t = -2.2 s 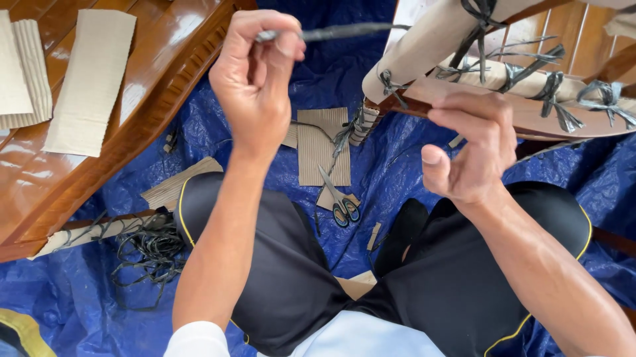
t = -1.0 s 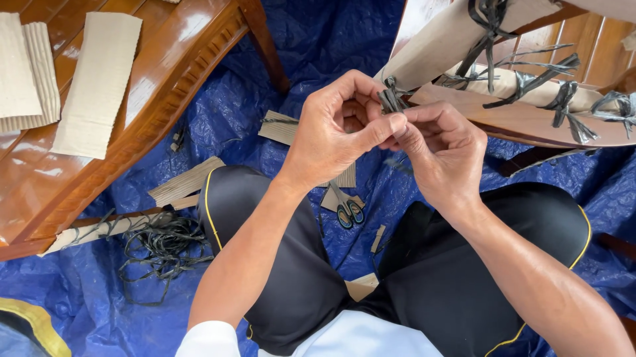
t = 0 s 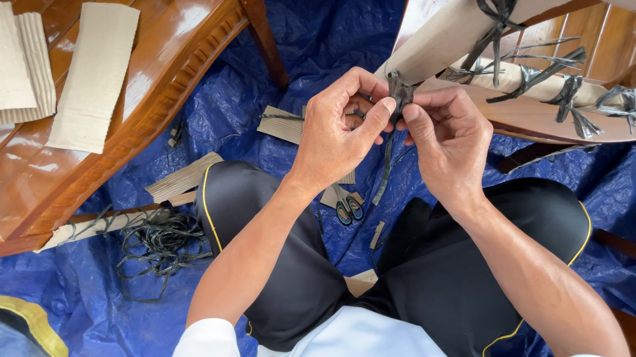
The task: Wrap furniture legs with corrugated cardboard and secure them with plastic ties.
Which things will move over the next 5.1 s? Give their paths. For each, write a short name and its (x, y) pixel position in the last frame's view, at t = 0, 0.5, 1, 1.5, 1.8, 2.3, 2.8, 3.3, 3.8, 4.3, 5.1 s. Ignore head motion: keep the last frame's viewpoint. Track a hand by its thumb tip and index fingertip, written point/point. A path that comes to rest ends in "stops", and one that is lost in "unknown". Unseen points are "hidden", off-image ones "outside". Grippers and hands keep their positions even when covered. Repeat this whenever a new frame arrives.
black plastic tie strip: (399, 99) (398, 102) (402, 105) (401, 108) (399, 111) (321, 65) (210, 116) (428, 109) (444, 101) (425, 3) (404, 64)
black plastic tie strip: hidden hidden hidden hidden hidden (467, 112) (579, 193) (442, 198) (430, 149) (433, 138) (444, 96)
left hand: (392, 102)/(390, 98) (394, 103)/(388, 93) (399, 110)/(398, 95) (394, 111)/(392, 100) (396, 115)/(393, 106) (240, 47)/(247, 41) (143, 79)/(141, 78) (414, 85)/(412, 81) (440, 7)/(440, 32) outside (388, 97)/(404, 85)
right hand: (409, 108)/(413, 106) (395, 117)/(409, 88) (409, 112)/(412, 99) (407, 109)/(411, 105) (407, 109)/(413, 109) (590, 89)/(579, 90) (632, 191)/(622, 212) (442, 140)/(429, 143) (454, 71)/(445, 77) (445, 92)/(444, 95) (424, 68)/(428, 50)

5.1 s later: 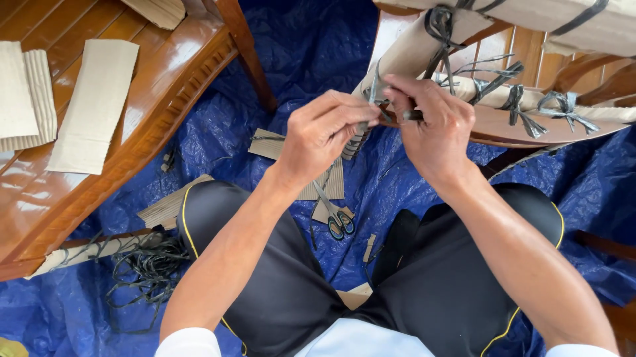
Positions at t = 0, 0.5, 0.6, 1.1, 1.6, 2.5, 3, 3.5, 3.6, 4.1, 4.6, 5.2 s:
black plastic tie strip: (375, 91) (385, 76) (384, 90) (391, 85) (378, 78) (393, 76) (383, 83) (379, 83) (373, 86) (373, 96) (386, 98) (385, 93)
black plastic tie strip: (411, 116) (395, 120) (392, 121) (399, 113) (398, 116) (405, 122) (396, 112) (399, 101) (393, 102) (389, 107) (402, 108) (405, 108)
left hand: (364, 119)/(375, 109) (396, 127)/(397, 113) (367, 91)/(389, 81) (383, 89)/(373, 82) (369, 71)/(377, 73) (383, 97)/(388, 84) (369, 83)/(372, 78) (377, 106)/(370, 103) (383, 110)/(376, 104) (369, 75)/(383, 64) (386, 90)/(384, 80) (384, 83)/(390, 69)
right hand: (393, 94)/(394, 79) (396, 116)/(382, 94) (398, 119)/(381, 98) (391, 103)/(399, 89) (392, 104)/(396, 98) (386, 94)/(395, 91) (394, 102)/(390, 85) (384, 93)/(388, 79) (384, 94)/(387, 79) (385, 99)/(383, 82) (393, 101)/(400, 87) (403, 88)/(401, 89)

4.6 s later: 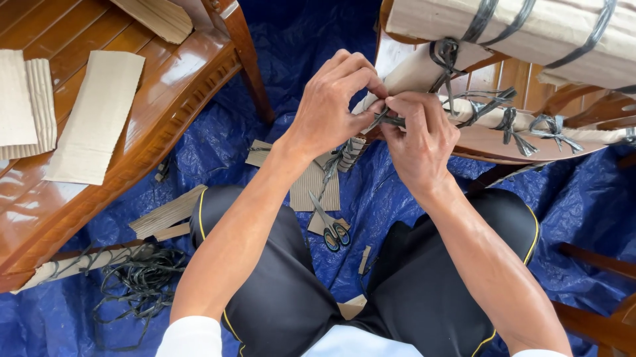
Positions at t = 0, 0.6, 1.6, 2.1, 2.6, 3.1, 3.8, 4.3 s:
black plastic tie strip: (381, 112) (380, 108) (384, 100) (386, 108) (391, 94) stops
black plastic tie strip: (395, 121) (398, 122) (400, 129) (421, 147) (409, 130) (423, 141) (418, 120) (428, 98)
left hand: (380, 105)/(378, 95) (378, 98)/(384, 85) (372, 87)/(374, 83) (378, 106)/(380, 94) (391, 94)/(387, 90) (392, 45)/(405, 51) (402, 45)/(424, 50) (410, 14)/(442, 42)
right hand: (386, 114)/(393, 102) (395, 103)/(394, 104) (404, 113)/(398, 110) (409, 135)/(421, 131) (414, 147)/(413, 148) (426, 159)/(410, 165) (418, 139)/(401, 142) (436, 95)/(416, 99)

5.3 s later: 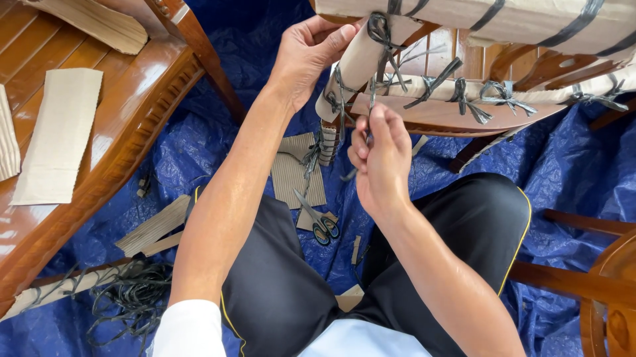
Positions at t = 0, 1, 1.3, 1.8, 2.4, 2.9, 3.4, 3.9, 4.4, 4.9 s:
black plastic tie strip: (373, 97) (345, 113) (325, 75) (337, 87) (345, 100) (346, 68) (353, 72) (339, 66) (326, 88) (335, 60)
left hand: (351, 31)/(356, 21) (323, 104)/(314, 102) (332, 114)/(330, 109) (313, 76)/(345, 57) (351, 63)/(339, 79) (325, 47)/(326, 55) (322, 36)/(323, 42) (345, 78)/(341, 66) (345, 82)/(343, 66) (344, 76)/(333, 40)
right hand: (377, 109)/(365, 110) (360, 100)/(355, 87) (347, 81)/(345, 69) (346, 94)/(345, 87) (352, 87)/(352, 85) (353, 87)/(358, 86) (369, 96)/(377, 97) (336, 81)/(341, 76) (348, 76)/(351, 62) (353, 75)/(349, 65)

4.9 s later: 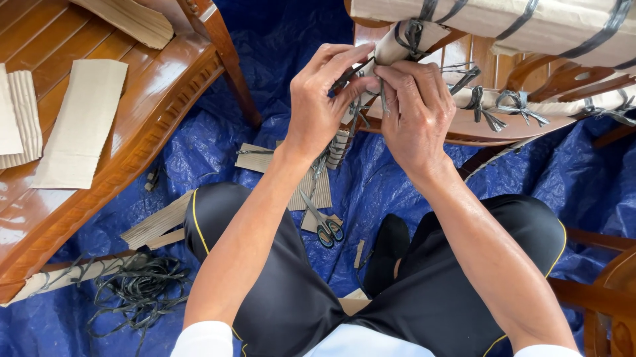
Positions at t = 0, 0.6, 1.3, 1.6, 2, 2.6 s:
black plastic tie strip: (370, 63) (380, 64) (359, 85) (374, 67) (382, 68) (382, 64)
left hand: (376, 80)/(370, 45) (367, 56)/(364, 52) (375, 77)/(371, 76) (365, 71)/(383, 55) (376, 72)/(374, 63) (372, 67)/(381, 52)
right hand: (384, 79)/(383, 69) (392, 79)/(387, 72) (375, 78)/(373, 60) (381, 81)/(377, 71) (386, 79)/(383, 71) (387, 64)/(390, 64)

